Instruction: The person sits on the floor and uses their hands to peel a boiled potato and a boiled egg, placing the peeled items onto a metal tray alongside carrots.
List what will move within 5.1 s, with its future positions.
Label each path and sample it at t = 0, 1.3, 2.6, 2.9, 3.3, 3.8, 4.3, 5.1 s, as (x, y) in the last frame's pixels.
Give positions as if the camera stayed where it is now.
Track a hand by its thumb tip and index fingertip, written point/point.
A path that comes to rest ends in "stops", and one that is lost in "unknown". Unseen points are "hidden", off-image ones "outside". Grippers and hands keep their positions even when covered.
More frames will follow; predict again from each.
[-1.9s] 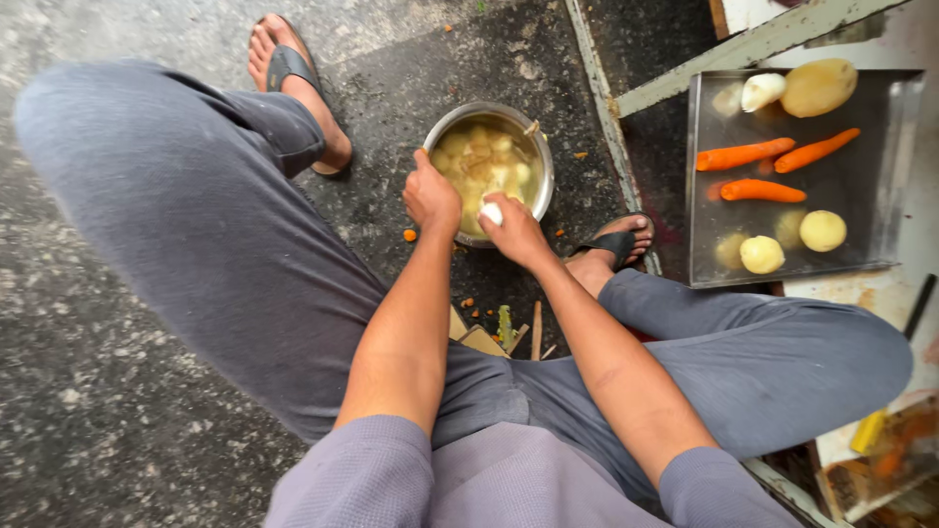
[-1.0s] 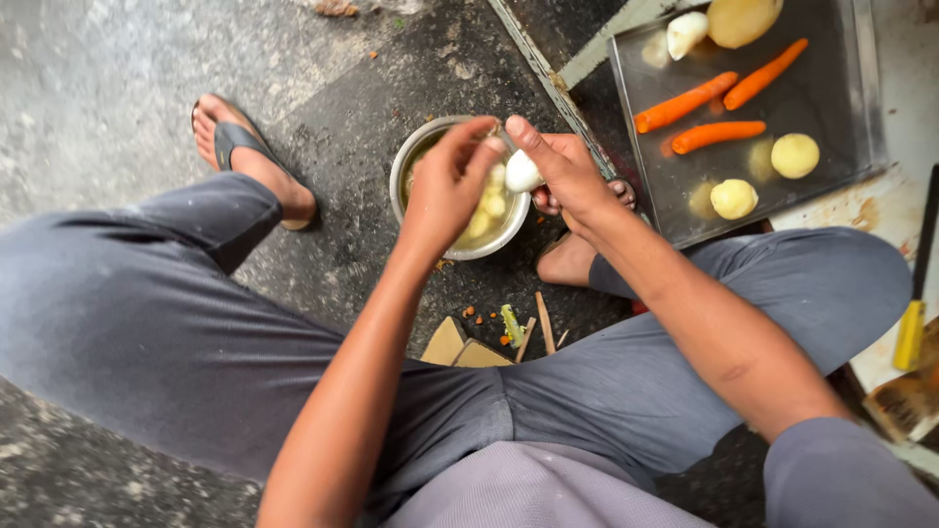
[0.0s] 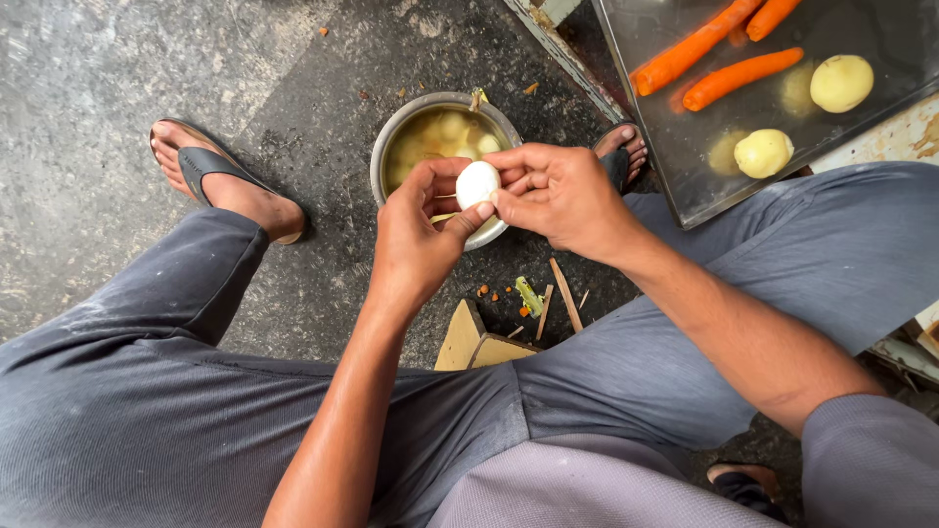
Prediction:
right hand: (495, 203)/(481, 161) (496, 206)/(481, 158) (513, 176)/(490, 157) (504, 184)/(486, 151) (503, 191)/(488, 161) (505, 182)/(490, 154) (508, 177)/(497, 160) (523, 158)/(509, 150)

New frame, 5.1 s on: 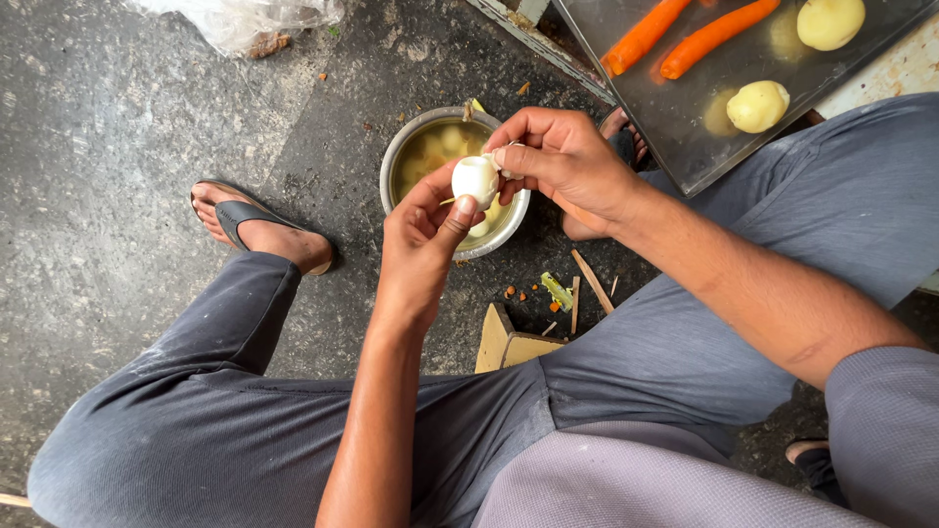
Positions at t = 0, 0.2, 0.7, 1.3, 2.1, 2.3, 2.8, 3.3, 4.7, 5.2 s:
white boiled egg: (474, 180) (469, 175) (472, 179) (474, 181) (465, 190) (464, 194) (458, 199) (464, 203) (469, 211) (461, 211)
white eggshell pieces: (502, 158) (507, 151) (513, 159) (520, 159) (513, 184) (513, 188) (507, 190) stops
left hand: (474, 197)/(467, 162) (472, 195)/(459, 154) (470, 194)/(458, 157) (469, 193)/(466, 156) (471, 194)/(467, 169) (465, 190)/(466, 175) (454, 186)/(449, 181) (454, 187)/(436, 188) (452, 191)/(457, 183) (440, 186)/(451, 188)
right hand: (502, 155)/(489, 149) (503, 155)/(487, 144) (501, 170)/(490, 153) (498, 172)/(496, 156) (481, 223)/(487, 186) (481, 228)/(491, 197) (479, 226)/(480, 191) (474, 230)/(482, 189) (485, 235)/(487, 208) (476, 232)/(467, 187)

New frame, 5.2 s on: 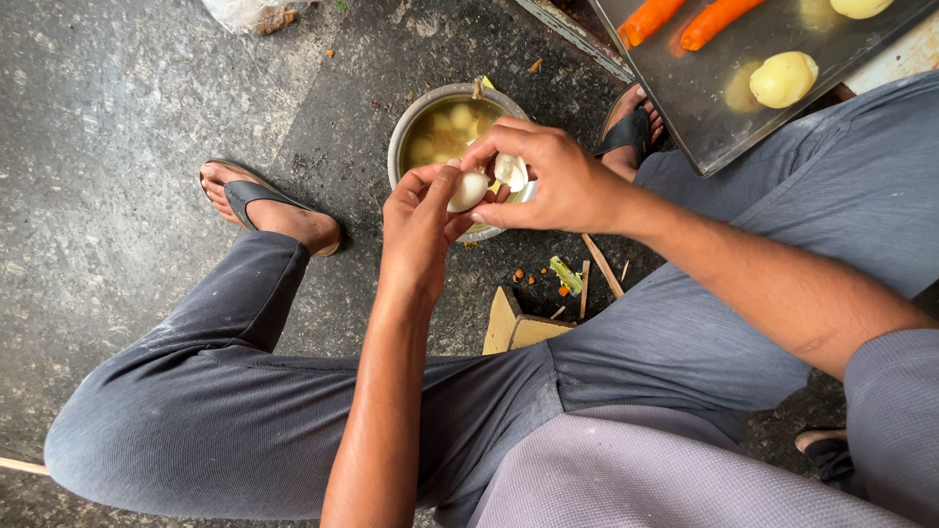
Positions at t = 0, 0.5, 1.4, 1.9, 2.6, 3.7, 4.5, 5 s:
white boiled egg: (467, 191) (467, 196) (472, 203) (478, 204) (461, 186) (465, 188) (456, 180) (430, 184)
white eggshell pieces: (512, 173) (516, 162) (508, 171) (512, 170) (506, 165) (514, 157) (506, 152) (514, 149)
left hand: (446, 165)/(457, 167) (462, 176)/(454, 179) (471, 177)/(458, 179) (472, 178)/(461, 175) (461, 174)/(450, 165) (470, 174)/(465, 165) (446, 169)/(460, 144) (408, 161)/(433, 147)
right hand: (482, 213)/(473, 166) (490, 184)/(478, 168) (486, 194)/(477, 172) (493, 180)/(484, 170) (483, 198)/(470, 163) (489, 174)/(476, 154) (496, 154)/(478, 137) (497, 156)/(483, 146)

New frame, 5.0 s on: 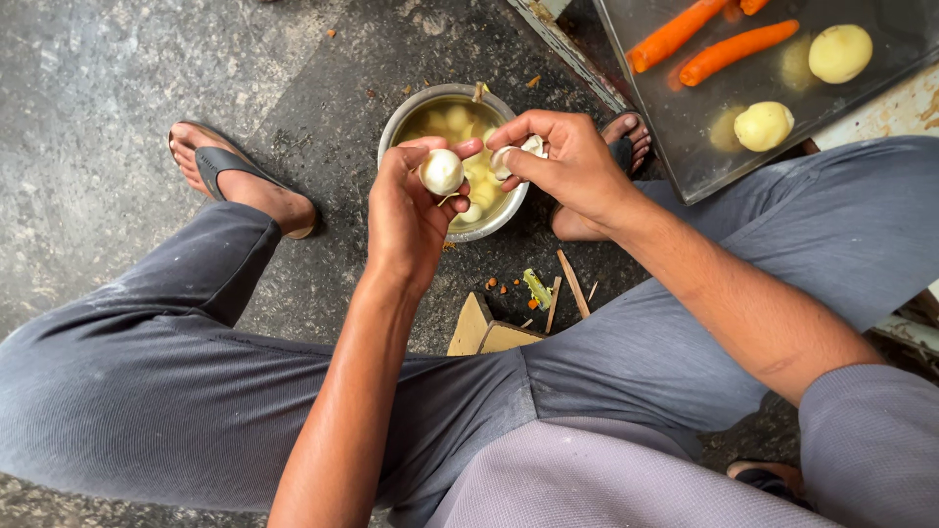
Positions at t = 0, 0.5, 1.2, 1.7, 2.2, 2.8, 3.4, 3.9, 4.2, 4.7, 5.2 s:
white boiled egg: (442, 172) (440, 190) (438, 181) (437, 176) (540, 109) (710, 106) stops
left hand: (417, 149)/(442, 139) (437, 168)/(441, 162) (456, 196)/(449, 181) (422, 164)/(430, 166) (553, 110)/(535, 79) (437, 126)/(423, 117) (442, 197)/(422, 183) (483, 123)/(479, 115) (655, 92)/(613, 118) (577, 97)/(576, 102) (422, 192)/(400, 173)
right hand: (503, 158)/(489, 146) (494, 154)/(492, 157) (499, 176)/(498, 171) (463, 224)/(449, 199) (449, 184)/(444, 163) (448, 184)/(442, 175) (460, 183)/(456, 176) (453, 175)/(456, 168) (447, 170)/(461, 168) (442, 145)/(455, 148) (469, 151)/(467, 143)

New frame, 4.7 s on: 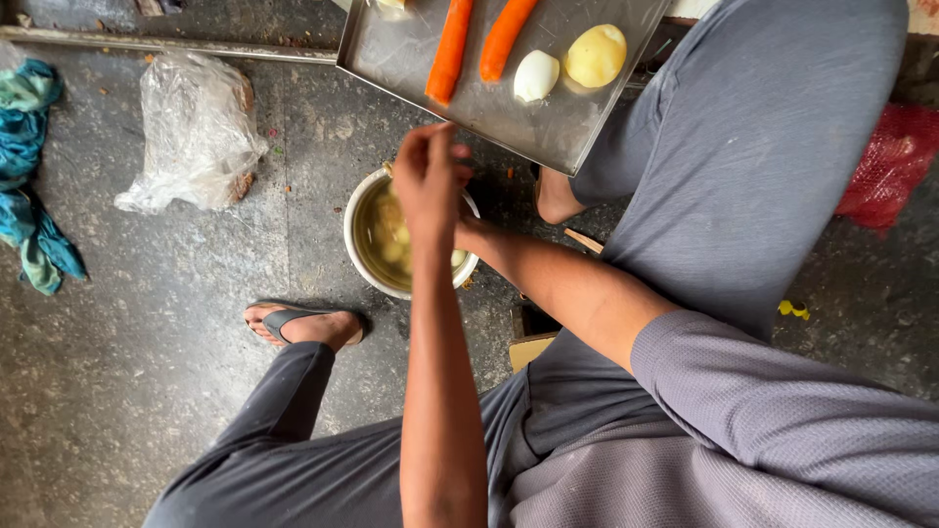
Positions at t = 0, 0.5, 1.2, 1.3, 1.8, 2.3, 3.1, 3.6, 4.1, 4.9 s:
white boiled egg: hidden hidden hidden hidden (419, 238) (409, 233) (371, 281) (366, 280) (353, 270) (354, 260)
left hand: (445, 132)/(452, 133) (412, 254)/(390, 247) (427, 250)/(395, 226) (423, 253)/(393, 227) (389, 248)/(378, 241) (415, 253)/(383, 230) (381, 291)/(355, 272) (386, 275)/(348, 291) (361, 276)/(342, 267) (372, 277)/(340, 239)
right hand: (403, 210)/(416, 205) (424, 204)/(420, 198) (441, 224)/(418, 198) (444, 226)/(420, 206) (428, 251)/(409, 228) (402, 233)/(401, 232) (342, 254)/(364, 269) (376, 269)/(372, 262) (359, 251)/(350, 239) (363, 256)/(341, 234)

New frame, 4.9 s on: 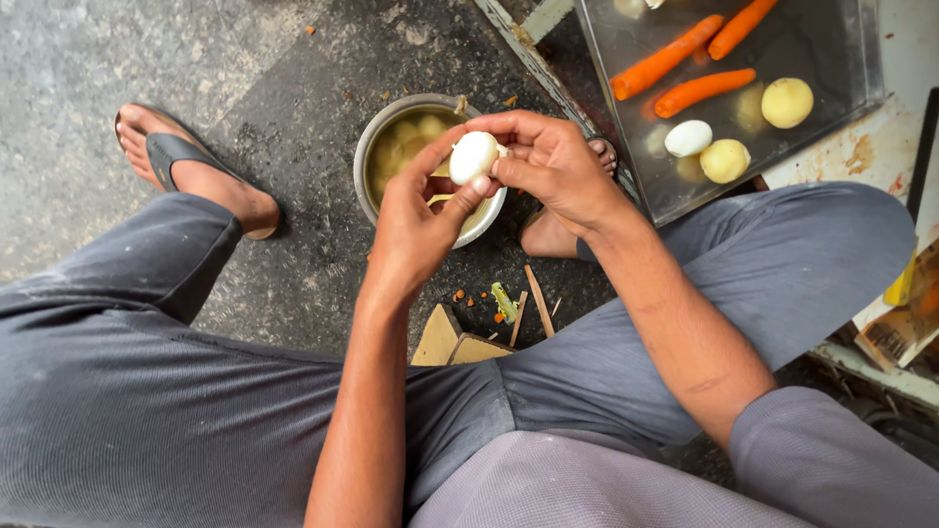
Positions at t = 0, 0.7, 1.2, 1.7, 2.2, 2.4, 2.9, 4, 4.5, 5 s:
white boiled egg: (474, 158) (461, 153) (461, 141) (447, 152) (450, 158) (449, 166) (399, 171) (682, 176) stops
white eggshell pieces: hidden (509, 187) (502, 144) (512, 167) (498, 173) (499, 172) (466, 169) hidden hidden hidden
left hand: (490, 186)/(472, 128) (479, 179)/(460, 127) (467, 160)/(450, 132) (466, 156)/(463, 127) (452, 145)/(461, 136) (435, 140)/(451, 135) (417, 149)/(414, 141) (662, 113)/(639, 118) (431, 208)/(407, 173) (424, 191)/(405, 163)
right hand: (493, 161)/(473, 125) (494, 157)/(476, 130) (495, 162)/(481, 126) (491, 164)/(487, 138) (463, 196)/(475, 159) (473, 199)/(478, 155) (471, 181)/(466, 136) (458, 238)/(454, 216) (465, 222)/(462, 197) (450, 162)/(436, 147)

